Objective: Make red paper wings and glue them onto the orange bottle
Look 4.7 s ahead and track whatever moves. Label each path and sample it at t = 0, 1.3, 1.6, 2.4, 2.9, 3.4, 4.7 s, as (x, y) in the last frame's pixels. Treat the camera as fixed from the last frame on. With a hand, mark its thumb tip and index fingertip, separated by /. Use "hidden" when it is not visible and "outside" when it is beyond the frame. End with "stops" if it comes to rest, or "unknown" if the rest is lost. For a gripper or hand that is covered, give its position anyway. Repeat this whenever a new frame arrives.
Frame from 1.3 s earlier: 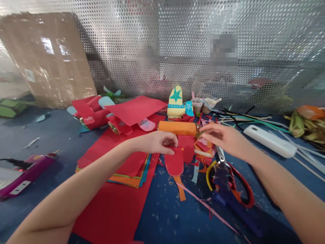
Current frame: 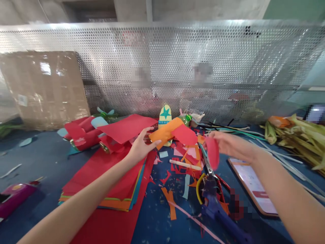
orange bottle with attached red wing: (168, 131) (185, 161) (185, 160) (182, 153) (184, 159) stops
red paper wing: (212, 152) (222, 160) (215, 161) (198, 140) stops
left hand: (160, 140)/(154, 130) (160, 158)/(166, 130) (163, 158)/(165, 135) (166, 163)/(163, 151) (170, 160)/(172, 151) (174, 156)/(172, 150) (174, 155)/(172, 151)
right hand: (210, 136)/(210, 140) (196, 149)/(199, 159) (197, 148)/(199, 155) (206, 136)/(206, 135) (220, 224)/(219, 197) (222, 224)/(219, 201) (281, 188)/(283, 187)

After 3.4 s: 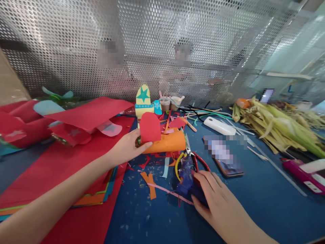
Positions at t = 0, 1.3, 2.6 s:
blue hot glue gun: (189, 184) (189, 184) (213, 165)
right hand: (195, 194)/(193, 177) (240, 157)/(241, 156) (204, 166)/(194, 173)

